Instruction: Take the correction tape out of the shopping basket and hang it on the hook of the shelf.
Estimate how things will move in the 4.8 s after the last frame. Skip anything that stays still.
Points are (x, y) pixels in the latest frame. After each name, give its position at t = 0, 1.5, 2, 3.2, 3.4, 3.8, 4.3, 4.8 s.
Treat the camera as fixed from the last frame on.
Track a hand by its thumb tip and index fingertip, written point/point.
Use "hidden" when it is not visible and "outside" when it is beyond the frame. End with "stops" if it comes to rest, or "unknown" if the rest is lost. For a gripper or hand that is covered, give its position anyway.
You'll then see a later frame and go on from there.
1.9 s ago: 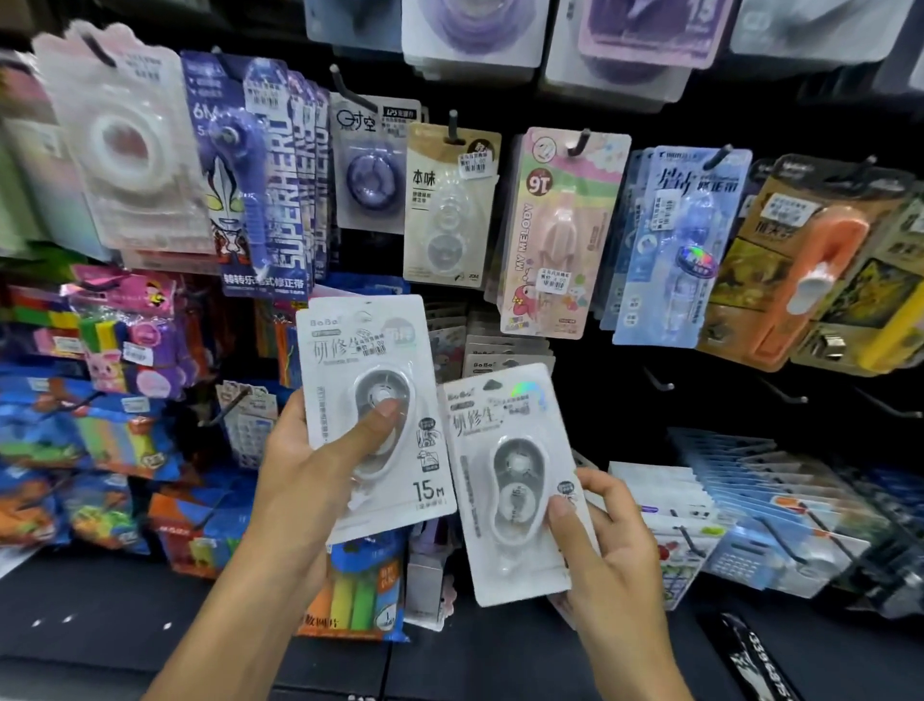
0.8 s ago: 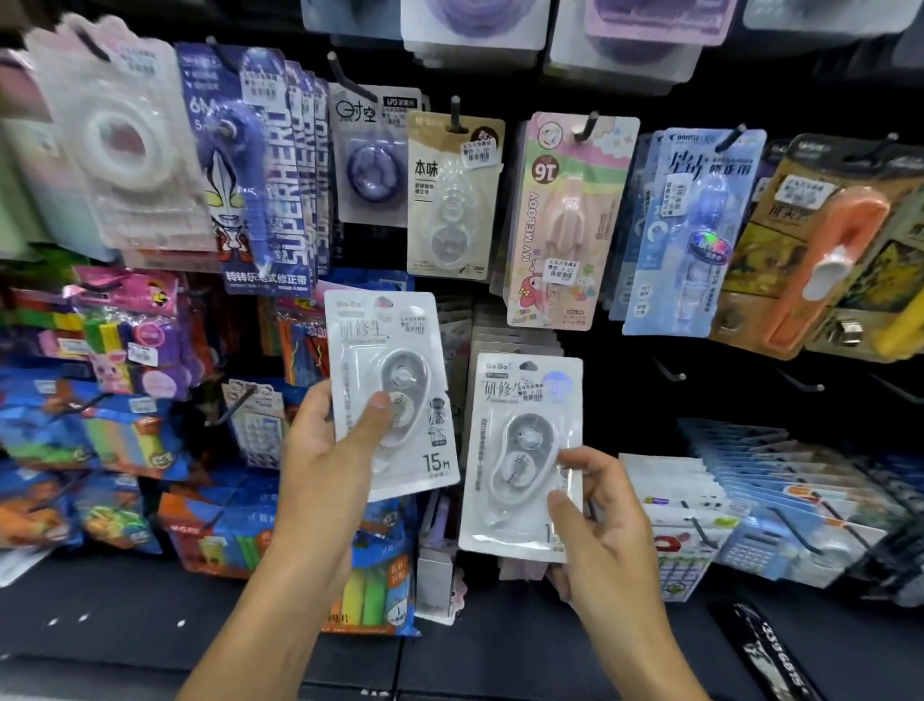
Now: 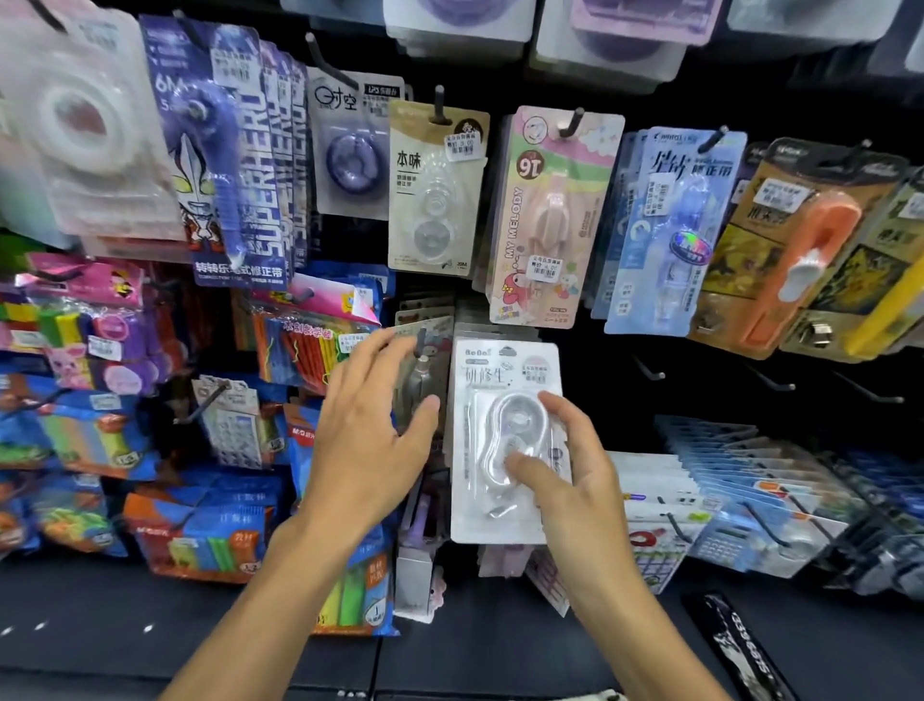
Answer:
white correction tape pack: (508, 441) (493, 455) stops
white correction tape pack: hidden hidden outside outside outside outside (513, 677) (469, 607)
left hand: (430, 394)/(416, 334) outside outside outside outside (495, 693)/(476, 659) outside (493, 686)/(460, 639)
right hand: (507, 457)/(533, 399) outside outside outside outside outside outside outside

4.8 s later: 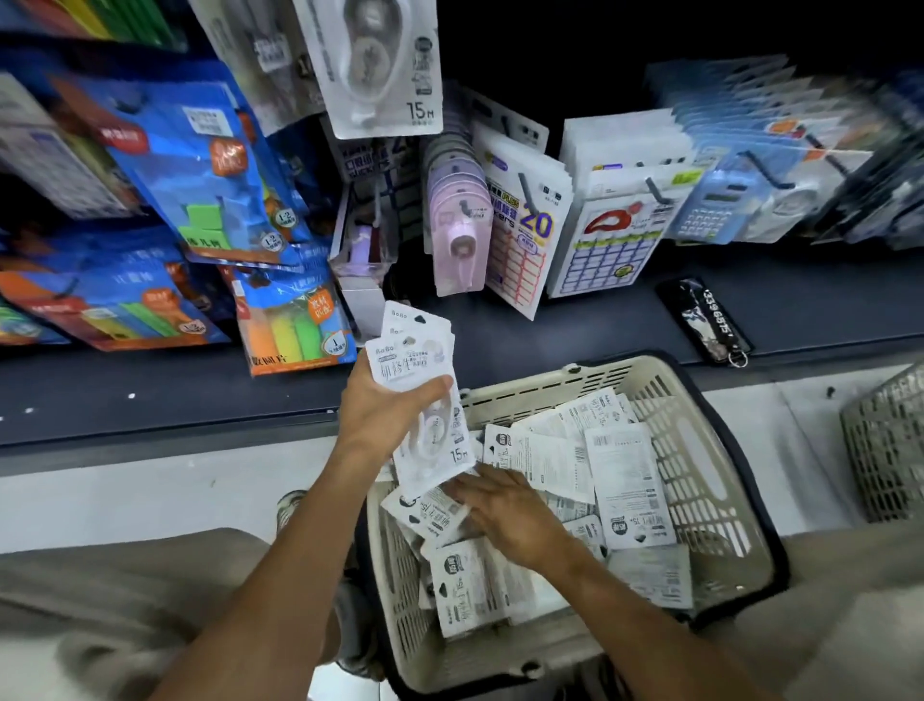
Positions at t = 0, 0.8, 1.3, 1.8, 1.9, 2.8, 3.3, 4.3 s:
white correction tape pack: (424, 412) (400, 61) outside hidden hidden hidden hidden hidden
white correction tape pack: (416, 318) (235, 156) (197, 162) (407, 101) (415, 97) (388, 29) hidden hidden
white correction tape pack: hidden outside outside (175, 116) (109, 62) (131, 38) (401, 22) outside
white correction tape pack: hidden outside outside outside outside (87, 36) (315, 29) (401, 66)
left hand: (449, 378)/(414, 348) (195, 12)/outside outside outside outside outside outside outside
right hand: (474, 497)/(452, 470) outside/(442, 25) outside outside (356, 2)/outside (319, 34)/outside (373, 43)/outside outside

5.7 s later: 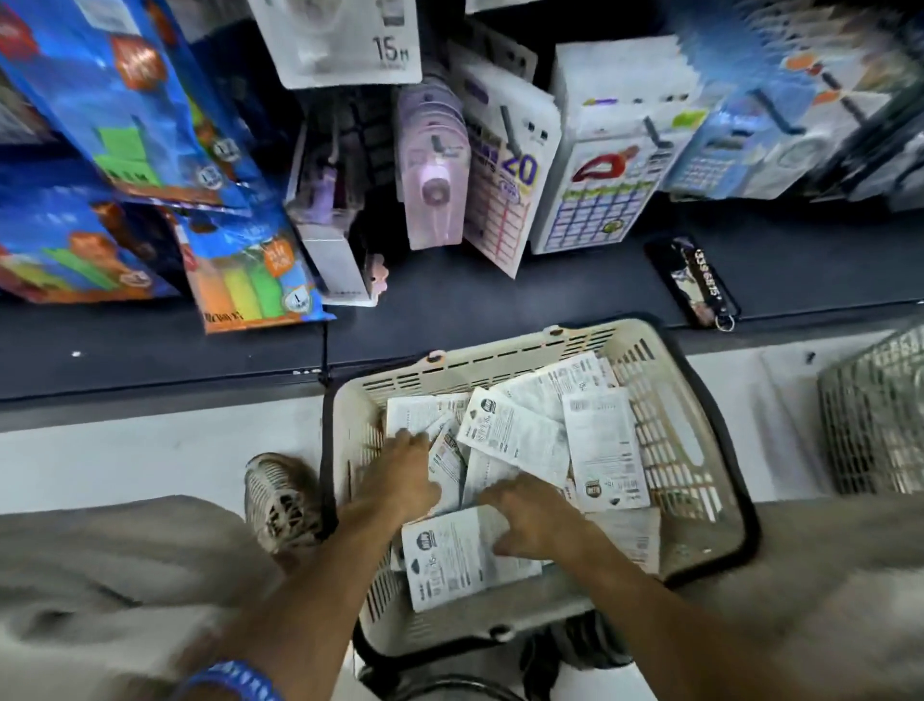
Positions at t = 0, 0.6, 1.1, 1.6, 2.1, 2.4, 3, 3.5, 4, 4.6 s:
yellow correction tape pack: hidden hidden hidden (558, 263) (580, 200) (511, 237) (386, 303) (476, 248) (496, 142) (537, 189)
white correction tape pack: hidden hidden hidden hidden hidden hidden (551, 331) (528, 306) (547, 226) (508, 271)
left hand: (431, 489)/(422, 435) (412, 456)/(425, 444) (469, 406)/(499, 374) (429, 237)/(453, 258) (462, 85)/(485, 144) (596, 203)/(540, 56) (476, 209)/(477, 67) (493, 68)/(474, 7) outside (567, 17)/outside
right hand: (499, 540)/(479, 503) (515, 453)/(516, 450) (519, 343)/(520, 334) (495, 356)/(518, 228) (565, 147)/(546, 92) (574, 63)/(580, 8) (600, 179)/(587, 118) (748, 73)/(660, 107) outside (769, 2)/(686, 61)

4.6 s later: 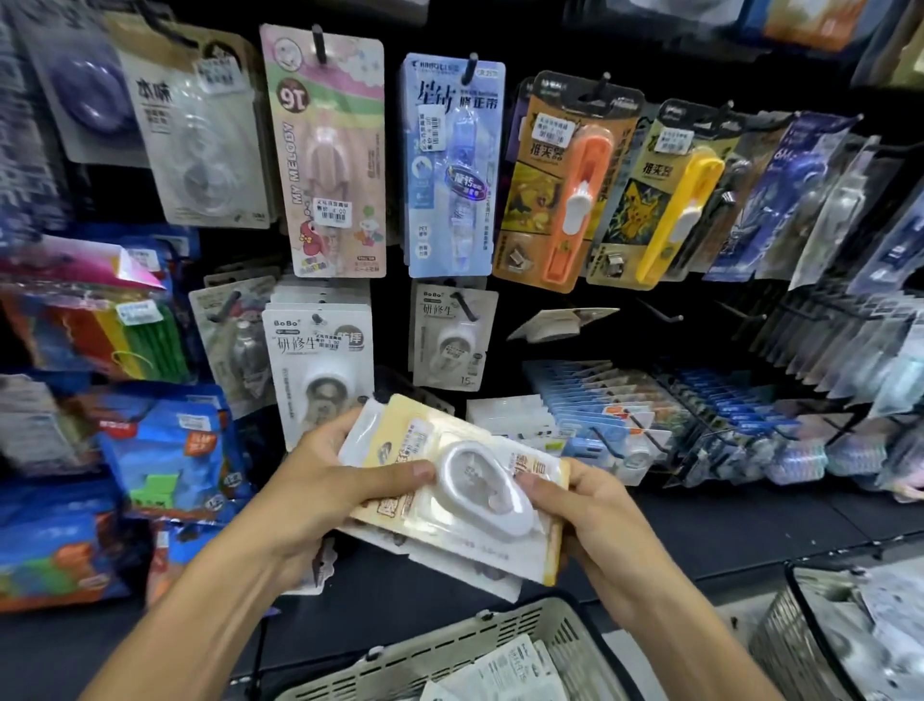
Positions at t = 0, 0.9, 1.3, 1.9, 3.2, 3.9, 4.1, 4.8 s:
yellow correction tape pack: (462, 489) (578, 372) (567, 349) stops
white correction tape pack: (440, 561) (412, 445) (444, 429) (487, 399) (452, 327) stops
white correction tape pack: hidden hidden (429, 533) (326, 376) (305, 352) stops
left hand: (438, 489)/(422, 433) (396, 422)/(394, 410) (418, 431)/(413, 403) (364, 449)/(343, 368) outside outside outside outside
right hand: (520, 478)/(506, 476) (593, 436)/(618, 420) (426, 455)/(432, 430) (499, 415)/(479, 408) outside (499, 682)/(534, 669) (498, 685)/(532, 683) outside

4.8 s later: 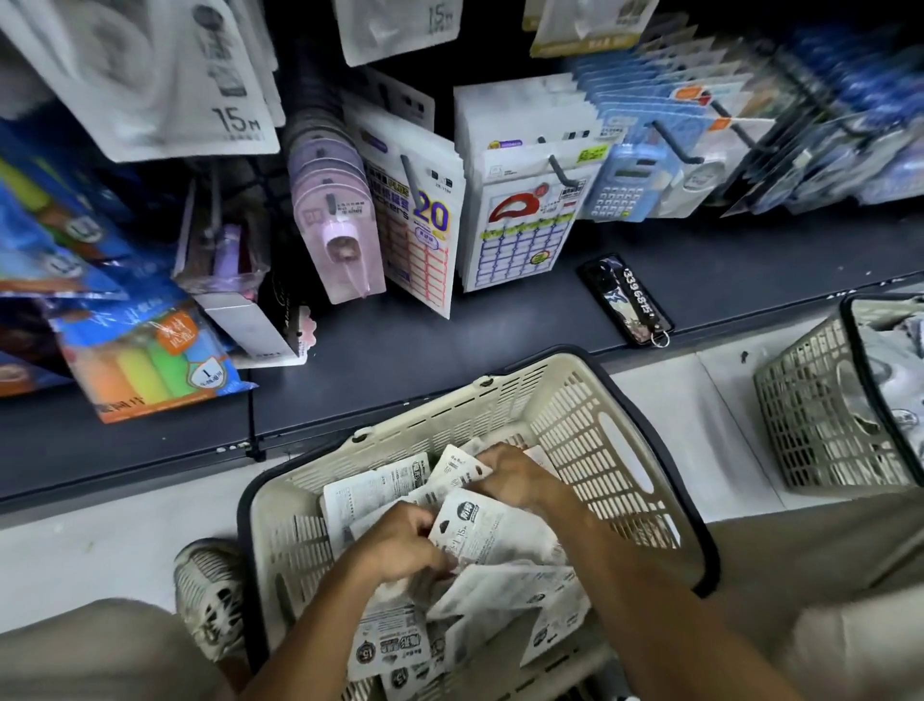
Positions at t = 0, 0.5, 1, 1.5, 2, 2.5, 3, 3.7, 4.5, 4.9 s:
white correction tape pack: hidden hidden (445, 425) (477, 317) outside outside outside hidden hidden hidden
white correction tape pack: hidden hidden (405, 289) (334, 233) hidden hidden outside outside hidden hidden
left hand: (456, 563)/(455, 549) (546, 505)/(497, 383) (470, 418)/(412, 352) (433, 321)/(386, 236) outside unknown
right hand: (467, 490)/(467, 482) (534, 366)/(537, 360) (487, 371)/(494, 337) (492, 320)/(538, 195) outside/(676, 40) outside/(546, 40) outside outside outside outside

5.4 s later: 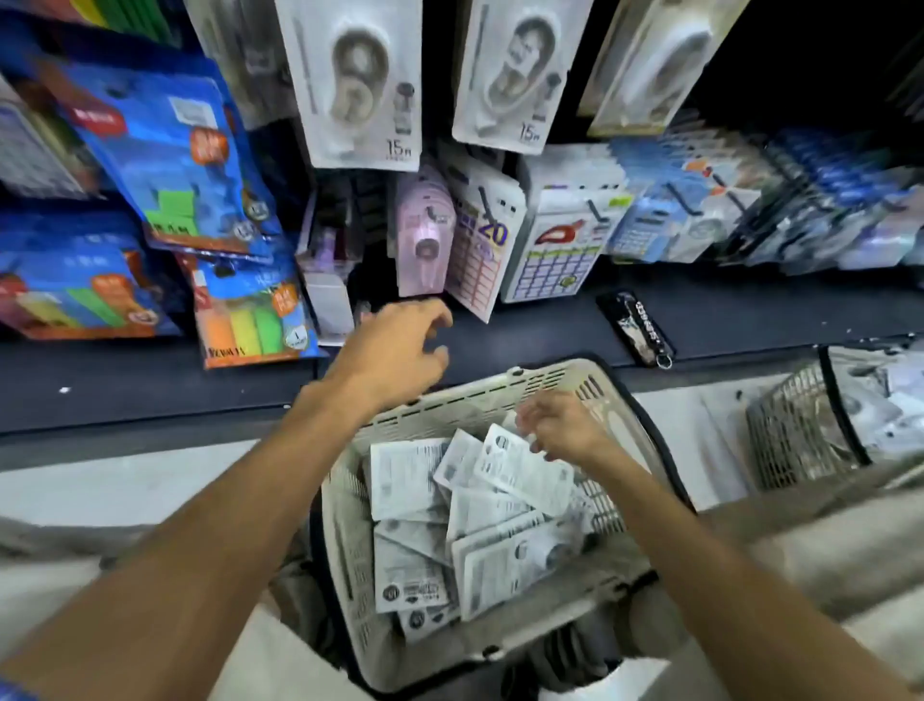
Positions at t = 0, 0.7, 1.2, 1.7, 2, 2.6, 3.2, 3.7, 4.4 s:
bunch of white correction tape packs: hidden (467, 519) (458, 533) (458, 484) (488, 446) (485, 438) (473, 438) (455, 406) (443, 191)
white correction tape pack: hidden hidden hidden hidden hidden (508, 278) (687, 175) (517, 324) (616, 20)
left hand: (437, 349)/(447, 325) (435, 509)/(441, 493) (435, 500)/(438, 486) (441, 436)/(441, 471) (454, 363)/(490, 412) (498, 401)/(510, 364) (491, 394)/(502, 366) (486, 329)/(483, 313) (465, 143)/(474, 79)
right hand: (530, 424)/(520, 422) (522, 573)/(491, 495) (518, 579)/(473, 512) (513, 477)/(495, 440) (531, 390)/(499, 354) (577, 322)/(568, 317) (658, 251)/(679, 237) (565, 312)/(537, 299) (655, 62)/outside

